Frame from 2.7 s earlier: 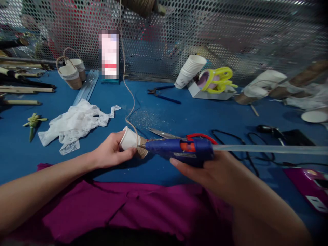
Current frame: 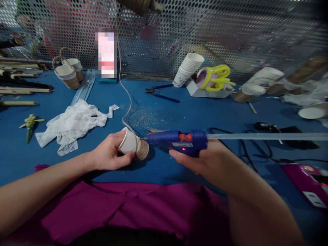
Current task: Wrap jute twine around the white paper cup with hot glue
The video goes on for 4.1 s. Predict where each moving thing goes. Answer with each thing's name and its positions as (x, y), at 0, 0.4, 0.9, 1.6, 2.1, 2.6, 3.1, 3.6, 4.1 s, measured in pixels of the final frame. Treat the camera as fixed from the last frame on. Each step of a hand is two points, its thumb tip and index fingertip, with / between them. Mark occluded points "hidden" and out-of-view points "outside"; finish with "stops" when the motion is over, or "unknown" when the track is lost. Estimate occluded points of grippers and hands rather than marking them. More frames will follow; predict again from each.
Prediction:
white paper cup partly wrapped in twine: (134, 144) (133, 144) (133, 144) (133, 146) (133, 144) (133, 145) (134, 145) (138, 155) (138, 153)
blue hot glue gun: (178, 141) (178, 140) (180, 142) (175, 134) (175, 113) (172, 111) (166, 115) (169, 118) (169, 118)
strand of jute twine: (131, 100) (131, 100) (131, 100) (131, 100) (131, 100) (131, 100) (131, 100) (133, 100) (140, 100)
left hand: (134, 152)/(128, 158) (134, 151)/(129, 157) (134, 151)/(131, 155) (134, 154)/(128, 161) (134, 151)/(132, 157) (134, 151)/(131, 158) (135, 152)/(130, 160) (138, 164)/(136, 173) (140, 161)/(136, 162)
right hand: (172, 149)/(182, 160) (170, 151)/(187, 162) (172, 152)/(186, 161) (166, 144)/(173, 155) (171, 118)/(179, 127) (169, 117)/(177, 125) (168, 117)/(171, 120) (137, 144)/(134, 140) (147, 139)/(148, 131)

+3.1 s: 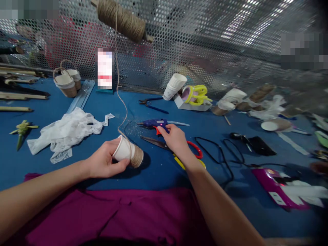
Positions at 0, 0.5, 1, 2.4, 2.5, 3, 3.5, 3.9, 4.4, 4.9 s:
white paper cup partly wrapped in twine: (128, 152) (132, 161) (132, 159) (133, 162) (132, 162) (131, 155) (131, 153) stops
strand of jute twine: (126, 109) (129, 111) (134, 111) (137, 110) (138, 110) (139, 107) (137, 107) (134, 108) (128, 107) (128, 107)
left hand: (129, 158)/(124, 166) (132, 170)/(130, 178) (134, 167)/(130, 168) (130, 170)/(122, 179) (130, 171)/(123, 180) (135, 160)/(134, 156) (135, 164)/(132, 161) (134, 164)/(131, 162) (135, 160)/(135, 154) (135, 159)/(135, 154)
right hand: (158, 126)/(161, 129) (131, 151)/(129, 147) (141, 146)/(141, 139) (138, 147)/(141, 150) (139, 147)/(140, 151) (138, 148)/(141, 152) (138, 149)/(141, 153) (137, 148)/(140, 153) (155, 131)/(157, 132) (162, 134)/(167, 121)

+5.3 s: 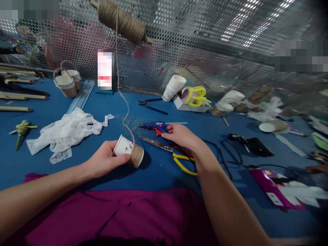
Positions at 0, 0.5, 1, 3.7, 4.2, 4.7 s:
white paper cup partly wrapped in twine: (129, 151) (133, 159) (132, 158) (126, 147) stops
blue hot glue gun: (158, 127) (157, 128) (154, 126) hidden (172, 154) (173, 155)
left hand: (132, 157)/(133, 153) (133, 170)/(133, 165) (134, 167)/(136, 164) (128, 155)/(133, 151) stops
right hand: (161, 134)/(163, 131) (135, 145)/(132, 143) (155, 126)/(154, 123) unknown

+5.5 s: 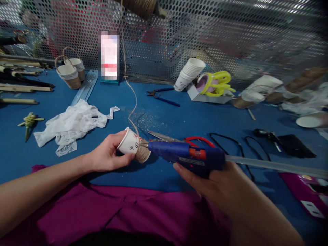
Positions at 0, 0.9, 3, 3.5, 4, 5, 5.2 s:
blue hot glue gun: (189, 155) hidden hidden (194, 161) (194, 158) (193, 152) (194, 153)
left hand: (135, 154)/(137, 152) (134, 157)/(136, 159) (135, 158)/(136, 160) (136, 157)/(138, 161) (135, 161)/(134, 164) stops

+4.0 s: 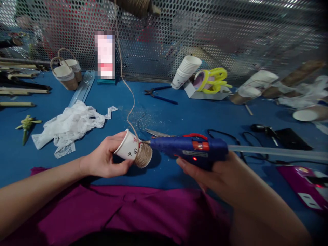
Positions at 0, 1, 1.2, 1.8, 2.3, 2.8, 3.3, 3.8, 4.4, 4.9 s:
white paper cup partly wrapped in twine: (133, 149) (134, 149) (133, 149) (133, 148) (134, 150) (135, 151) (136, 157) (137, 156) (138, 159) (138, 162)
blue hot glue gun: (191, 154) (190, 148) (191, 150) (191, 152) (186, 130) (170, 117) (172, 122) stops
strand of jute twine: (134, 101) (134, 101) (134, 101) (134, 101) (134, 101) (134, 101) (133, 101) (144, 101) stops
left hand: (133, 160)/(133, 163) (133, 159)/(133, 164) (134, 158)/(133, 162) (133, 157)/(135, 160) (133, 160)/(132, 164) (134, 160)/(131, 165) (136, 167)/(134, 173) (134, 164)/(131, 165) (136, 169)/(129, 172) (136, 171)/(128, 174)

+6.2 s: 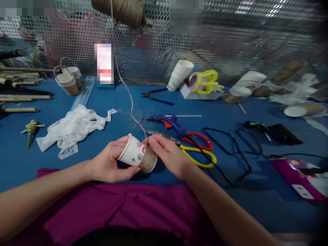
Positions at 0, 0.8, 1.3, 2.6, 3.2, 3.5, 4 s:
white paper cup partly wrapped in twine: (137, 154) (135, 145) (134, 145) (131, 140) stops
blue hot glue gun: (168, 120) (168, 120) (167, 120) (175, 139) (176, 144) (176, 147) (177, 144)
left hand: (139, 167)/(135, 169) (138, 153)/(137, 148) (139, 156)/(138, 152) (134, 148)/(134, 145) (133, 147)/(136, 144) (134, 147)/(137, 143) (133, 148)/(134, 149)
right hand: (146, 138)/(144, 146) (136, 157)/(140, 139) (173, 120)/(177, 122) (167, 151)/(179, 163) (168, 155)/(167, 157) (167, 158)/(165, 161) (169, 153)/(166, 157)

